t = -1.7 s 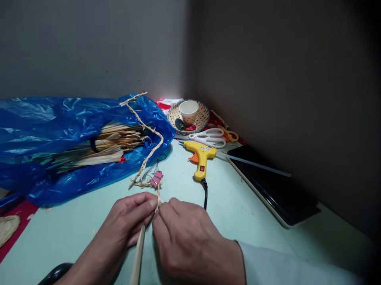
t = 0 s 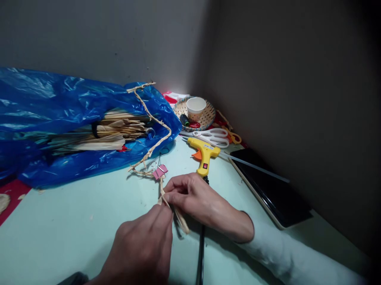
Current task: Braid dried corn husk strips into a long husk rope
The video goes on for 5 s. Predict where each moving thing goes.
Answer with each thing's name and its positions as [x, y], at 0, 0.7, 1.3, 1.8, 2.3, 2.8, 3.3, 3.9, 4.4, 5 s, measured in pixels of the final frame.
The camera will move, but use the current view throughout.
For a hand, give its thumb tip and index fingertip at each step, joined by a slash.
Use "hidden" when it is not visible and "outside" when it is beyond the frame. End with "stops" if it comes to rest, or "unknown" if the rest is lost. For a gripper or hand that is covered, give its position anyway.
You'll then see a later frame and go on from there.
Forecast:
left hand: [166, 220]/[175, 221] [170, 193]/[164, 197] [168, 192]/[162, 202] [168, 196]/[156, 210] [168, 201]/[162, 209] [167, 200]/[159, 217] [167, 227]/[174, 216] [173, 196]/[171, 197] [169, 198]/[169, 209] [165, 197]/[160, 218]
right hand: [167, 198]/[165, 205] [167, 198]/[165, 212] [171, 204]/[170, 217] [170, 203]/[172, 212] [163, 201]/[160, 195] [166, 196]/[167, 206] [164, 198]/[165, 212] [168, 199]/[167, 211] [165, 231]/[157, 226] [170, 206]/[165, 201]

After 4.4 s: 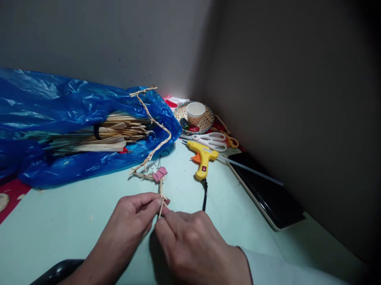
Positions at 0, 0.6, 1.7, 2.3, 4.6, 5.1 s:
left hand: [169, 199]/[169, 211] [165, 198]/[160, 218] [158, 203]/[161, 214] [165, 202]/[161, 220] unknown
right hand: [164, 231]/[156, 227] [170, 207]/[165, 202] [169, 171]/[169, 173] [165, 196]/[164, 205] [118, 121]/[118, 123] [121, 118]/[118, 119]

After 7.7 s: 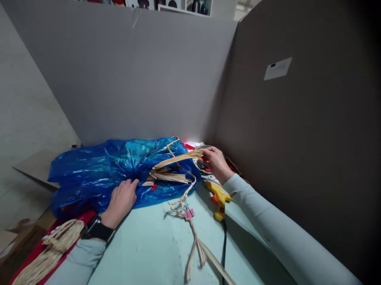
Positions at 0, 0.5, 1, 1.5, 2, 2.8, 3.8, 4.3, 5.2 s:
dried corn husk piece: [177, 159] [176, 163] [175, 167] [172, 171] [185, 187] [199, 183] [198, 182] [198, 181] [193, 182]
left hand: [138, 190]/[137, 182] [173, 188]/[174, 179] [145, 160]/[153, 160] [173, 180]/[173, 180] [187, 187]/[187, 178] [194, 195]/[191, 196] [203, 202]/[199, 198] [201, 199]/[198, 195] [198, 210]/[195, 205]

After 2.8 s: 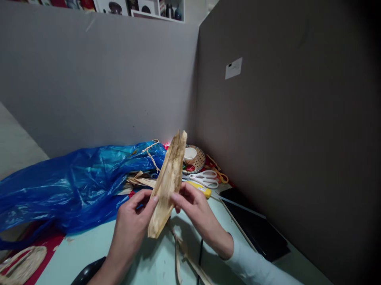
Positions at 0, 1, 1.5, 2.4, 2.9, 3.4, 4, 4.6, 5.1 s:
dried corn husk piece: [168, 184] [168, 183] [166, 182] [163, 184] [169, 180] [192, 168] [166, 190] [166, 191] [170, 193]
bunch of torn corn husk strips: hidden hidden hidden hidden [154, 187] [154, 183] [154, 177] [164, 177] [166, 177]
left hand: [163, 197]/[161, 199] [171, 203]/[170, 199] [169, 200]/[168, 197] [170, 212]/[167, 207] [156, 194]/[153, 200] unknown
right hand: [169, 197]/[169, 196] [171, 201]/[168, 203] [168, 205]/[165, 204] [165, 208]/[166, 211] [176, 194]/[178, 199] [191, 176]/[190, 188] [168, 202]/[169, 202] [166, 207]/[165, 203] [168, 205]/[167, 206]

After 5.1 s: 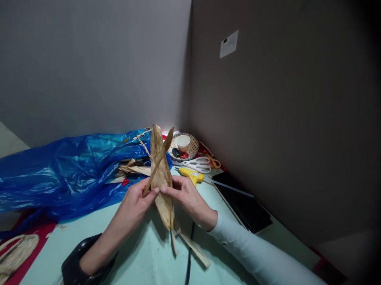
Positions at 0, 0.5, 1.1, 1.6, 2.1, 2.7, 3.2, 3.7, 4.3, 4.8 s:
dried corn husk piece: [162, 178] [161, 177] [159, 161] [174, 164] [165, 177] [164, 181] [164, 172] [246, 132] [222, 167] [186, 185]
bunch of torn corn husk strips: [158, 162] [154, 163] [123, 160] [72, 165] [140, 168] [154, 164] [147, 172] [99, 165] [226, 178] [222, 181]
left hand: [166, 191]/[162, 194] [166, 191]/[163, 188] [138, 179]/[135, 177] [109, 169]/[108, 170] [167, 184]/[160, 185] [167, 188]/[166, 186] [164, 187]/[162, 187] [126, 179]/[126, 174] [237, 220]/[231, 207] [158, 222]/[156, 221]
right hand: [160, 189]/[160, 190] [160, 188]/[158, 186] [168, 182]/[168, 185] [174, 171]/[171, 175] [165, 184]/[165, 183] [162, 189]/[166, 184] [168, 191]/[169, 186] [242, 148]/[239, 148] [217, 171]/[221, 181] [192, 193]/[195, 194]

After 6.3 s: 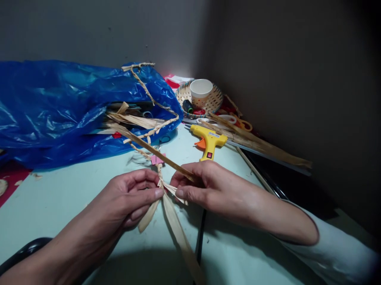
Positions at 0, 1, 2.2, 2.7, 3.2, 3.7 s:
dried corn husk piece: [161, 157] [162, 159] [161, 161] [184, 168] [171, 203] [172, 209]
left hand: [168, 194]/[163, 182] [164, 180]/[162, 180] [166, 180]/[162, 180] [169, 181]/[164, 185] [168, 184]/[167, 180] [166, 180]/[162, 188]
right hand: [178, 192]/[174, 195] [184, 184]/[181, 194] [180, 188]/[182, 198] [184, 179]/[190, 198] [177, 216]/[194, 240] [183, 220]/[195, 237]

